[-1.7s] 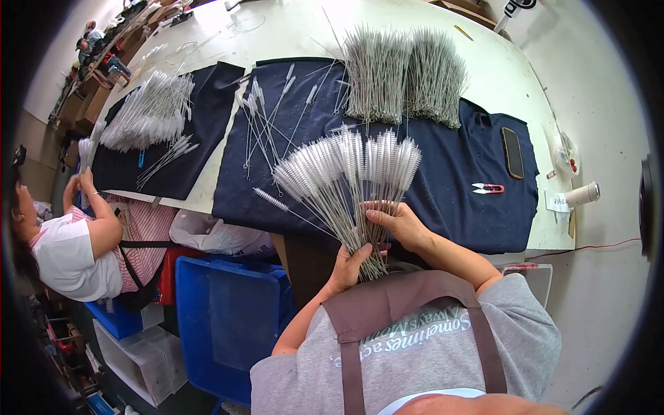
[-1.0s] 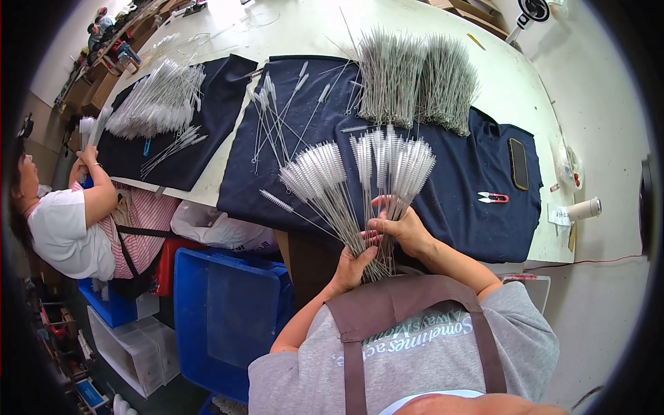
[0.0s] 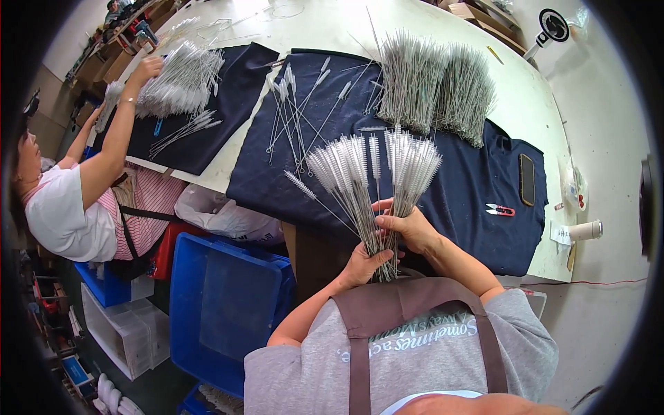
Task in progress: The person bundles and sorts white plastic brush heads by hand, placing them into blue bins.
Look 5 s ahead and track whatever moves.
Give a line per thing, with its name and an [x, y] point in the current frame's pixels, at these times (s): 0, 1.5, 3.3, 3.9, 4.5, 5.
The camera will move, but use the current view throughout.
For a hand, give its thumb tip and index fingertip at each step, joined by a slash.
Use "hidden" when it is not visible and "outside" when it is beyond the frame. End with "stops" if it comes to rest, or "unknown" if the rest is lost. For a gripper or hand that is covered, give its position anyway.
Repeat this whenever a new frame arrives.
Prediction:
bundle of white-bristled wire brushes: [378, 195] [381, 195] [371, 196] [369, 199] [378, 199] [388, 186]
left hand: [392, 251]/[395, 234] [382, 245]/[390, 230] [366, 234]/[377, 228] [376, 251]/[386, 234] [399, 259]/[397, 252] [404, 243]/[397, 250]
right hand: [378, 219]/[375, 208] [384, 216]/[387, 211] [381, 211]/[380, 210] [374, 222]/[365, 205] [371, 229]/[364, 216] [375, 224]/[367, 208]

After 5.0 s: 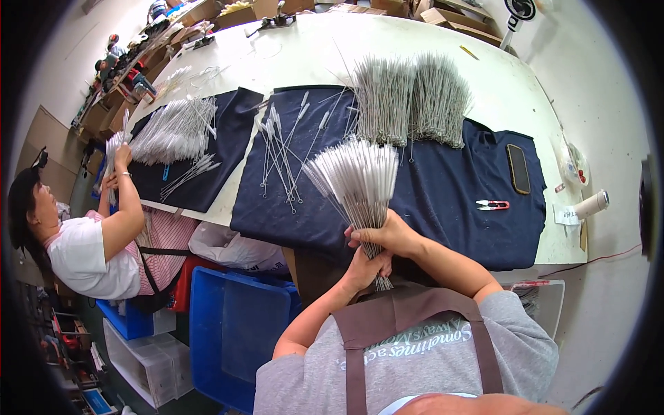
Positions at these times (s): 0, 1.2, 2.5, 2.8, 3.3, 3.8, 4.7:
bundle of white-bristled wire brushes: [362, 199] [559, 183] [551, 200] stops
bundle of white-bristled wire brushes: [433, 100] [433, 100] [438, 86] [428, 78] [435, 74] [398, 77] [407, 93]
left hand: [392, 252]/[387, 259] [343, 166]/[327, 143] [416, 128]/[416, 109] [416, 127]/[417, 107] [438, 105]/[425, 82] [420, 96]/[415, 92] [436, 110]/[433, 104]
right hand: [356, 235]/[350, 223] [553, 213]/[560, 214] [425, 107]/[441, 107] [424, 102]/[440, 96] [423, 108]/[441, 99] [435, 103]/[439, 93] [411, 109]/[407, 93]

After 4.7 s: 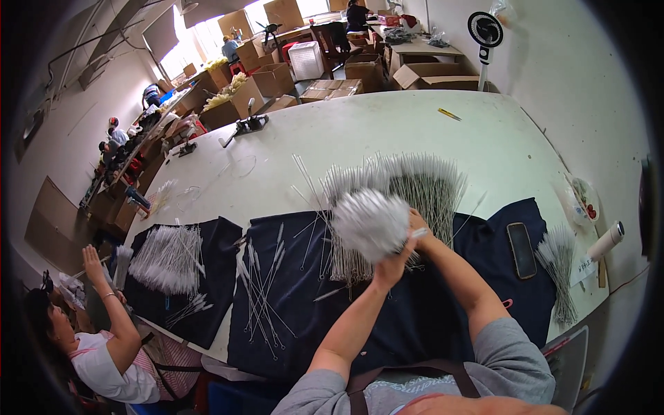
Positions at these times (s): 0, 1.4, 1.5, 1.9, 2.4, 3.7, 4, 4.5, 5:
bundle of white-bristled wire brushes: [376, 230] [305, 391] [335, 370] [313, 413] outside [327, 364] [327, 365] [323, 366] [333, 366]
left hand: [413, 238]/[410, 229] [377, 347]/[371, 328] [371, 351]/[371, 335] [365, 362]/[363, 346] outside [353, 374]/[357, 363] [354, 375]/[356, 359] [352, 375]/[350, 361] [353, 378]/[354, 366]
right hand: [390, 227]/[383, 207] [360, 369]/[337, 344] [313, 400]/[275, 370] [287, 408]/[267, 369] [347, 374]/[352, 361] [348, 363]/[345, 352] [355, 352]/[350, 346] [351, 356]/[353, 353] [368, 358]/[363, 358]

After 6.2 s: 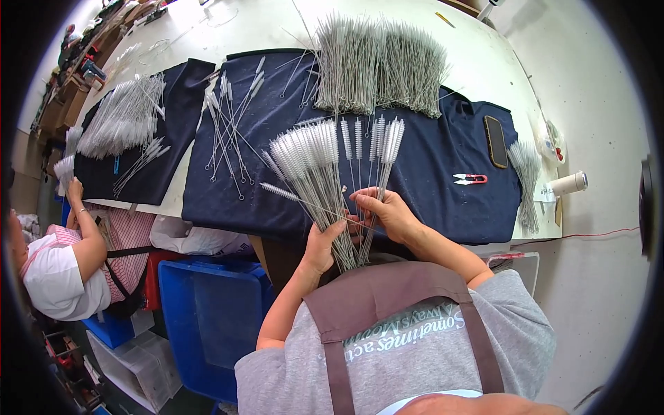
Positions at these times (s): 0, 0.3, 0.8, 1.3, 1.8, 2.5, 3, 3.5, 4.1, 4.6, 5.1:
bundle of white-bristled wire brushes: [334, 187] [329, 186] [322, 189] [319, 194] [325, 190] [323, 194] [326, 192] stops
left hand: [343, 222]/[345, 211] [339, 221]/[342, 211] [341, 215]/[339, 204] [334, 223]/[336, 210] [340, 227]/[334, 217] [337, 232]/[332, 222] [336, 230]/[331, 223] [334, 230]/[329, 222] [335, 231]/[336, 212] [333, 231]/[337, 212] [339, 229]/[336, 214]
right hand: [362, 195]/[356, 197] [354, 198]/[351, 197] [340, 227]/[345, 209] [355, 198]/[353, 199] [341, 201]/[346, 197] [343, 201]/[344, 202] [353, 193]/[351, 201] [350, 199]/[352, 196] [343, 200]/[350, 200] [342, 202]/[345, 197] [344, 202]/[351, 199]

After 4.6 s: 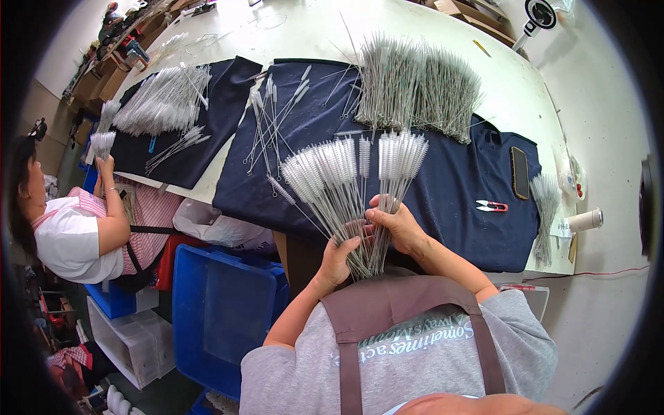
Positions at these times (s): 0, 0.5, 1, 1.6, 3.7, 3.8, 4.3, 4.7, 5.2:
a few thin white wire brushes: hidden hidden hidden hidden hidden hidden [336, 123] [341, 89] [349, 101]
right hand: [371, 211]/[374, 207] [372, 212]/[379, 210] [372, 213]/[379, 211] [375, 212]/[375, 208] [320, 126]/[316, 127] [327, 118]/[323, 117] [336, 74]/[335, 85] [352, 72]/[355, 75] [359, 137]/[358, 134]

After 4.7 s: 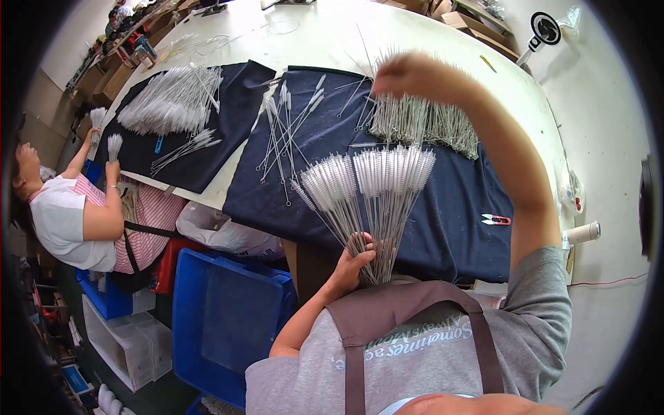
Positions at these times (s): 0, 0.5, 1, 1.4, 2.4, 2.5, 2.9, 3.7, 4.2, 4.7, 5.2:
bundle of white-bristled wire brushes: [367, 209] [374, 209] [374, 208] [368, 208] [370, 206] [371, 205] [363, 204] [393, 214] [388, 218] stops
a few thin white wire brushes: [369, 102] [376, 114] [382, 125] [355, 110] [361, 58] [324, 76] hidden hidden hidden hidden hidden
left hand: [375, 253]/[372, 240] [376, 255]/[374, 240] [376, 255]/[374, 239] [371, 252]/[369, 237] [369, 251]/[370, 237] [370, 251]/[372, 238] [365, 250]/[368, 237] [385, 248]/[384, 240] [389, 252]/[386, 244] [381, 246]/[381, 238] [380, 247]/[387, 243]
right hand: [383, 86]/[384, 88] [383, 150]/[381, 147] [383, 98]/[384, 98] outside/[393, 2] outside outside [412, 54]/[401, 57] [403, 236]/[401, 228] [397, 239]/[397, 228] [407, 233]/[404, 233] [399, 240]/[406, 237]

